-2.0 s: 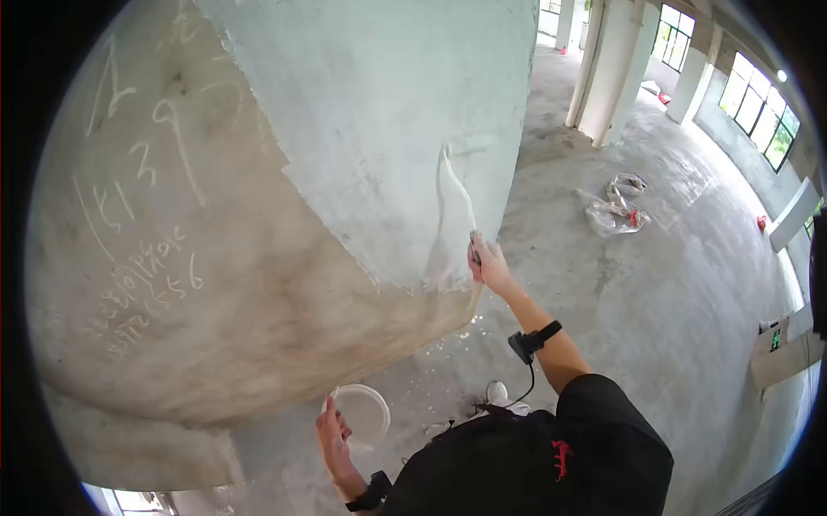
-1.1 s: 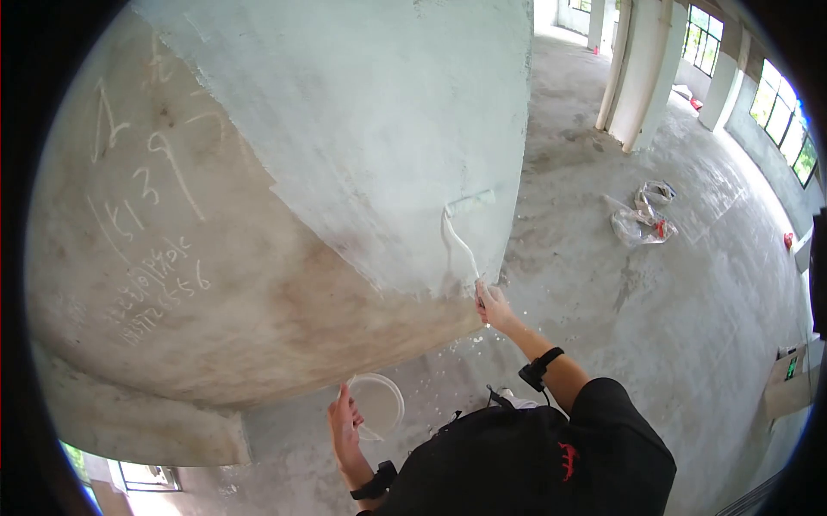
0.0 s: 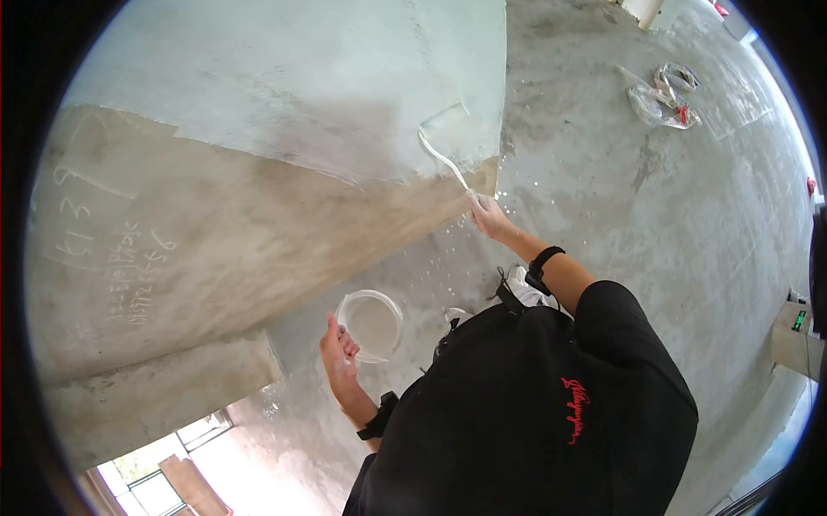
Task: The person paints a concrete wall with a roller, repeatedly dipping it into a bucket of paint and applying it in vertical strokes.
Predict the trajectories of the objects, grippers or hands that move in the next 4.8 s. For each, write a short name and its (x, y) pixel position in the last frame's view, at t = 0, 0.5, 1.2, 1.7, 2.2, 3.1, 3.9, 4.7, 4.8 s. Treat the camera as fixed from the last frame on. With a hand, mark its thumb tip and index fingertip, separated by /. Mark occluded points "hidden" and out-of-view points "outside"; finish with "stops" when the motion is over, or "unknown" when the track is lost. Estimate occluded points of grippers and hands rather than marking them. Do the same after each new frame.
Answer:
small paint roller: (439, 155) (462, 182) (328, 72) (447, 169) (434, 166) (402, 185) (417, 175) (391, 337) (389, 333)
white paint bucket: (370, 325) (378, 317) (385, 314) (389, 310) (390, 315) (378, 318) (369, 324) (353, 336) (354, 339)
left hand: (327, 315)/(339, 336) (335, 307)/(345, 328) (344, 299)/(355, 322) (348, 298)/(357, 319) (350, 303)/(359, 323) (342, 309)/(351, 331) (340, 316)/(349, 337) (333, 321)/(346, 334) (335, 323)/(347, 334)
right hand: (468, 193)/(469, 213) (481, 215)/(489, 232) (380, 128)/(392, 149) (475, 205)/(476, 214) (465, 201)/(468, 208) (425, 218)/(430, 230) (436, 208)/(440, 235) (436, 326)/(460, 319) (427, 327)/(453, 316)

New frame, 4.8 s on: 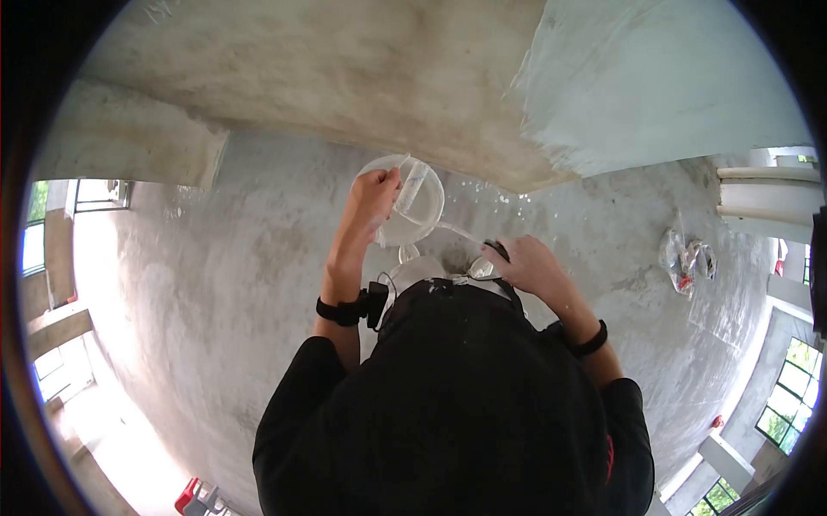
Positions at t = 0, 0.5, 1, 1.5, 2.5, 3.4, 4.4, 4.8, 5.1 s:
small paint roller: (437, 223) (420, 231) (417, 225) (418, 231) (617, 63) outside hidden hidden (609, 16)
white paint bucket: (401, 200) (387, 205) (384, 206) (381, 207) (396, 214) (323, 186) (294, 189) (289, 188) (289, 181)
right hand: (488, 249)/(505, 258) (456, 237)/(483, 243) (450, 235)/(479, 239) (446, 245)/(475, 250) (615, 151)/(604, 167) (643, 33)/(623, 60) unknown

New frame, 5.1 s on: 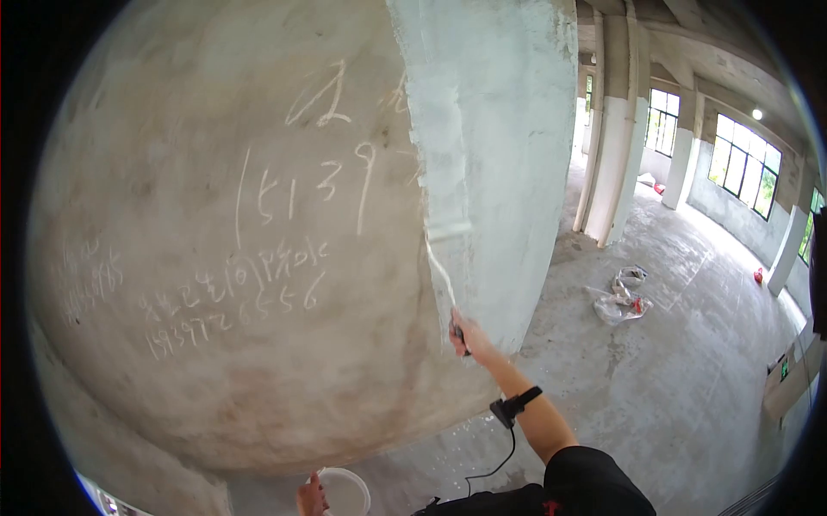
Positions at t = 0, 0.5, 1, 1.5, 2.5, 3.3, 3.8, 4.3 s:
small paint roller: (442, 268) (446, 280) (438, 131) (443, 185) (454, 256) outside (457, 154) (455, 354)
white paint bucket: (339, 494) (336, 498) (327, 504) (327, 499) (340, 497) (333, 479) (336, 495) (339, 500)
left hand: (312, 473)/(320, 489) (303, 478)/(314, 493) (292, 479)/(306, 494) (294, 476)/(304, 491) (310, 470)/(318, 486) (303, 448)/(312, 464) (301, 471)/(310, 487) (303, 476)/(314, 491)
right hand: (455, 310)/(454, 334) (459, 333)/(467, 327) (451, 187)/(460, 198) (453, 241)/(461, 249) (459, 307)/(466, 314) (446, 50)/(452, 51) (462, 217)/(473, 223) (466, 387)/(473, 393)

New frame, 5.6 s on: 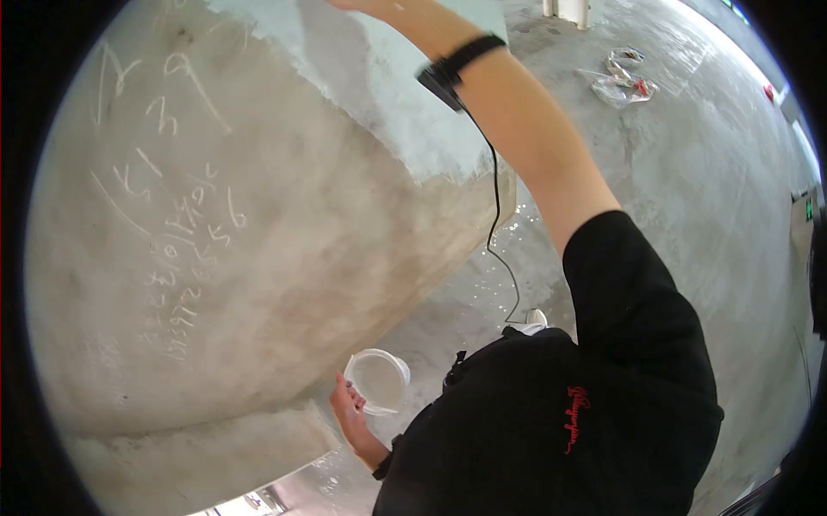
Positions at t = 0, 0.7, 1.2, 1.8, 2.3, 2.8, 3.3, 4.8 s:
small paint roller: hidden (451, 191) (447, 175) outside outside (393, 113) (455, 193) hidden
white paint bucket: (377, 381) (375, 372) (376, 377) (375, 377) (373, 378) (378, 379) (384, 367) (345, 324)
left hand: (335, 370)/(349, 382) (334, 367)/(349, 380) (338, 368)/(354, 380) (337, 364)/(354, 378) (339, 364)/(354, 379) (346, 361)/(360, 375) (345, 360)/(358, 374) (329, 330)/(340, 334)
right hand: outside (472, 220)/(485, 224) (468, 206)/(481, 211) (317, 23)/(337, 14) outside (423, 159)/(439, 152) (477, 220)/(488, 221) outside

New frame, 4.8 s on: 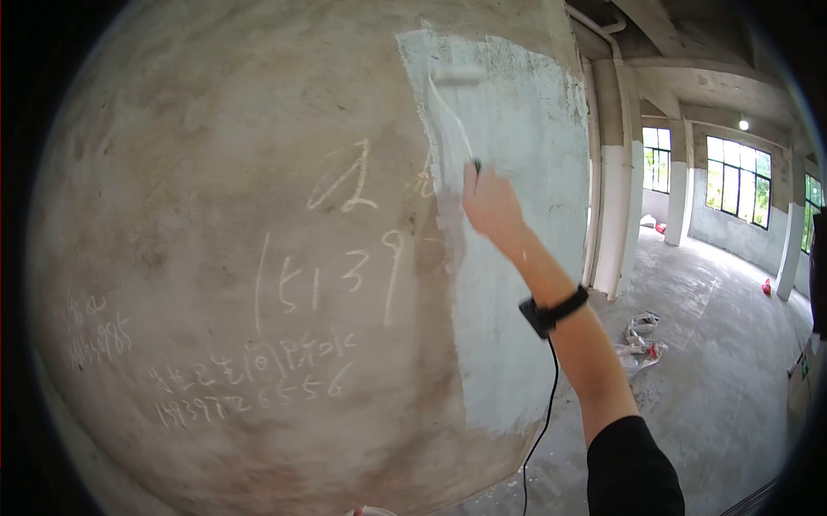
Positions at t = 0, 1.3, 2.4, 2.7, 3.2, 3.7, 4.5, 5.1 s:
small paint roller: (452, 114) (481, 390) (401, 61) (423, 130) (474, 343) (484, 430) (611, 395) (630, 314)
white paint bucket: (372, 512) outside outside outside outside outside stops
left hand: (357, 511)/outside (374, 513)/outside outside outside outside outside stops
right hand: (468, 183)/(479, 180) (497, 427)/(503, 429) (419, 113)/(433, 132) (446, 193)/(460, 207) (494, 388)/(503, 395) (497, 457)/(505, 462) (638, 409)/(642, 406) (667, 353)/(672, 362)

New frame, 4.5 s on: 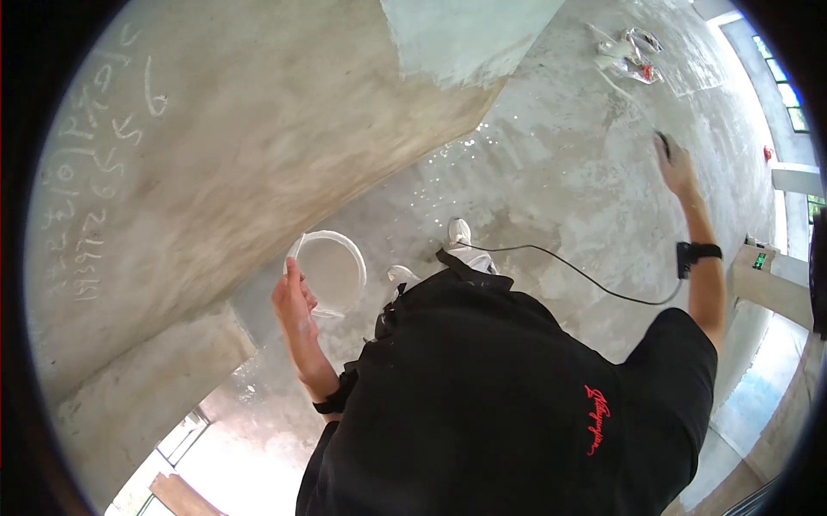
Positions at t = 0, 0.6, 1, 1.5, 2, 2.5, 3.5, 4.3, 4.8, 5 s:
small paint roller: (625, 94) hidden hidden hidden hidden hidden hidden (557, 9) (537, 50) (514, 101)
white paint bucket: (326, 273) (326, 280) (324, 271) (310, 245) (315, 232) (312, 240) (340, 239) (393, 227) (396, 236) (398, 232)
left hand: (288, 259)/(303, 280) (285, 265)/(297, 295) (289, 255)/(303, 271) (282, 251)/(288, 245) (292, 224)/(302, 238) (281, 233)/(296, 252) (309, 212)/(327, 243) (345, 208)/(358, 232) (343, 230)/(360, 251) (344, 228)/(362, 247)
right hand: (657, 139)/(660, 138) (768, 145)/(760, 156) unknown

